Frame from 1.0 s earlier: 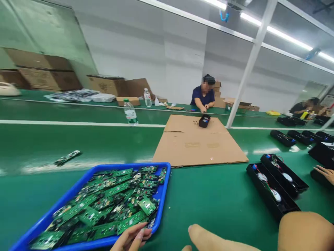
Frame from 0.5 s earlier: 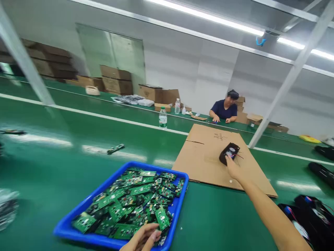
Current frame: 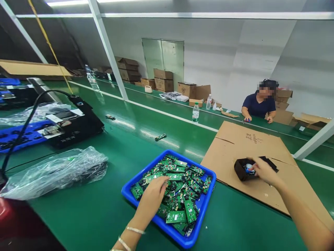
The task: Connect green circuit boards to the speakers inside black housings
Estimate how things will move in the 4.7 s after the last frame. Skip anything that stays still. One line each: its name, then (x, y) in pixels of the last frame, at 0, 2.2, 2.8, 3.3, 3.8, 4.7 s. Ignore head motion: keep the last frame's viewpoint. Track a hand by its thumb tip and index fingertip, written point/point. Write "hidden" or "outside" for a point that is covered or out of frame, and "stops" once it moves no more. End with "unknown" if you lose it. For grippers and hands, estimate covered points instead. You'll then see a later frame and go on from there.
black speaker housing: (255, 168) (266, 244) stops
green circuit board: hidden (204, 218) (214, 235) (223, 241) (227, 248) outside
left hand: (163, 184)/(169, 179) (213, 225)/(206, 216) (224, 238)/(217, 232) (225, 247)/(224, 229) outside/(229, 242) outside
right hand: (255, 167)/(249, 160) (252, 242)/(243, 233) (237, 238)/(229, 241) (235, 241)/(227, 244) (235, 244)/outside outside

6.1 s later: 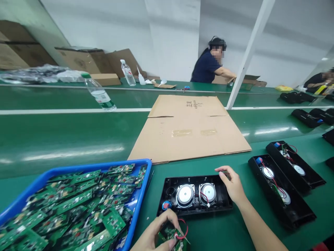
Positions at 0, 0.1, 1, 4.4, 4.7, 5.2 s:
black speaker housing: (195, 195) (195, 194) (196, 192) (214, 165) stops
green circuit board: (182, 240) (182, 241) (197, 226) (194, 178) (195, 174) (187, 177)
right hand: (219, 172)/(216, 171) (216, 174)/(213, 174) (218, 178)/(214, 174) (236, 158)/(231, 161) (235, 157)/(230, 160) (234, 167)/(233, 163)

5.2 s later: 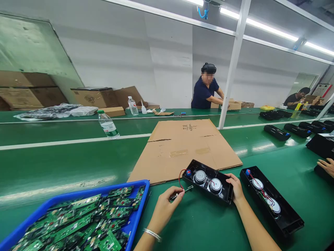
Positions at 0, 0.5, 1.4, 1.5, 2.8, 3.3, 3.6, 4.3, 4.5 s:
green circuit board: (182, 192) (186, 178) (180, 172) (181, 173) (185, 175) (182, 180) (186, 175) stops
left hand: (184, 190)/(185, 193) (190, 179)/(191, 172) (181, 180)/(185, 172) (182, 179)/(186, 172) (188, 178)/(180, 193) (182, 179)/(182, 188) (182, 177)/(184, 188) (181, 179)/(186, 183) (181, 179)/(187, 182)
right hand: (226, 179)/(225, 177) (224, 178)/(222, 177) (186, 176)/(182, 178) (185, 177)/(181, 179) (182, 182)/(181, 188) (183, 181)/(185, 189) (185, 180)/(186, 189) (183, 181)/(184, 191) (183, 181)/(184, 192)

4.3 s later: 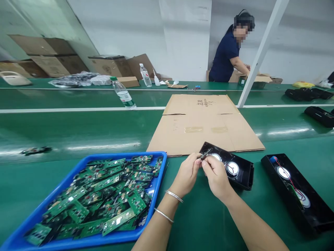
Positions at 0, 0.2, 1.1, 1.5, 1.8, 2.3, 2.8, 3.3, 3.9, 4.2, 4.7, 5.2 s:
green circuit board: (205, 155) (204, 155) (194, 156) (179, 185) (178, 190) (182, 192) (182, 192) (181, 193) (181, 190) (179, 200) (181, 199) (181, 194)
left hand: (200, 158)/(205, 162) (201, 158)/(206, 162) (190, 154)/(199, 157) (178, 190)/(187, 178) (180, 195)/(187, 179) (181, 197)/(187, 180) (180, 197)/(187, 180) (179, 198)/(186, 179) (183, 195)/(186, 178) (180, 205)/(184, 187) (183, 203)/(186, 189) (184, 202)/(184, 191)
right hand: (203, 161)/(203, 171) (203, 161)/(204, 172) (200, 161)/(196, 169) (187, 184)/(184, 195) (186, 187)/(184, 200) (185, 188)/(185, 202) (184, 189)/(185, 202) (183, 188)/(184, 204) (183, 187)/(180, 201) (180, 193)/(180, 208) (177, 191)/(182, 205) (195, 185)/(195, 178)

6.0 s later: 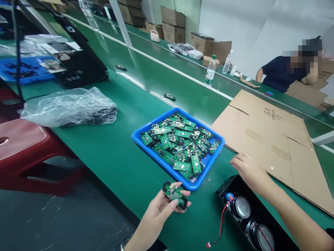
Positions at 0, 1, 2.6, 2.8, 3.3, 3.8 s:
green circuit board: (175, 196) (179, 202) (185, 238) (183, 234) (184, 228) (186, 231)
black tweezers: hidden hidden outside (223, 245) (221, 232) (221, 229)
left hand: (178, 197)/(179, 187) (184, 202)/(183, 196) (189, 248)/(196, 226) (188, 244)/(195, 223) (189, 239)/(196, 216) (191, 241)/(198, 220)
right hand: (232, 169)/(228, 168) (221, 160)/(217, 158) outside (214, 250)/(204, 239) (213, 242)/(204, 234) (211, 242)/(200, 233)

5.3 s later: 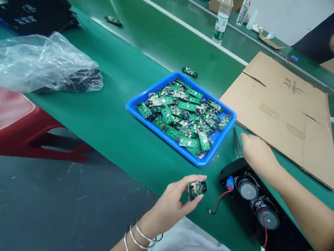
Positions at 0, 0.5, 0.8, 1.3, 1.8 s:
green circuit board: (197, 189) (196, 188) (199, 188) (215, 213) (221, 216)
left hand: (199, 194)/(204, 181) (199, 193)/(204, 180) (202, 194)/(207, 181) (216, 227)/(225, 193) (226, 230)/(237, 194)
right hand: (246, 145)/(240, 143) (221, 214)/(215, 208) (232, 215)/(225, 208) (235, 217)/(225, 218) (233, 218)/(224, 221)

